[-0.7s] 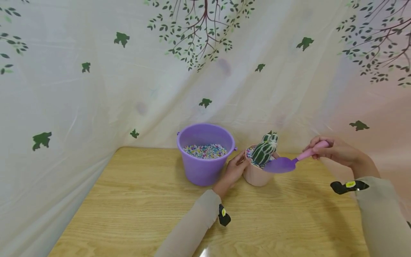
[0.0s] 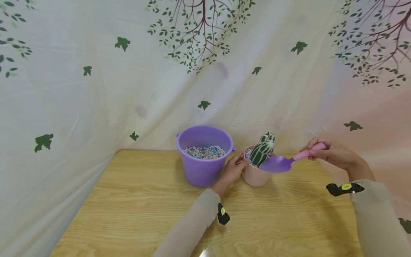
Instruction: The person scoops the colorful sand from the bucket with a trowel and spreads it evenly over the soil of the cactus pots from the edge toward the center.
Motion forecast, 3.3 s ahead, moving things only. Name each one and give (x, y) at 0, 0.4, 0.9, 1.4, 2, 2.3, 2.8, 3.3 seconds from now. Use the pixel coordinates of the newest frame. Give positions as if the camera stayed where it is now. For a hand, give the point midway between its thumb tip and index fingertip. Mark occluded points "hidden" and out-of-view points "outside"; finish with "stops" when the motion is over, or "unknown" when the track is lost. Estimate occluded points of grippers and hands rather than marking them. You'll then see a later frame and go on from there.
purple trowel with pink handle: (292, 160) (295, 159) (287, 148) (243, 134) (215, 144) (213, 148) stops
left hand: (247, 155) (247, 157) (229, 144) (179, 136) (179, 142) stops
right hand: (311, 152) (315, 151) (309, 141) (265, 127) (227, 135) (225, 139) (224, 141) (225, 143)

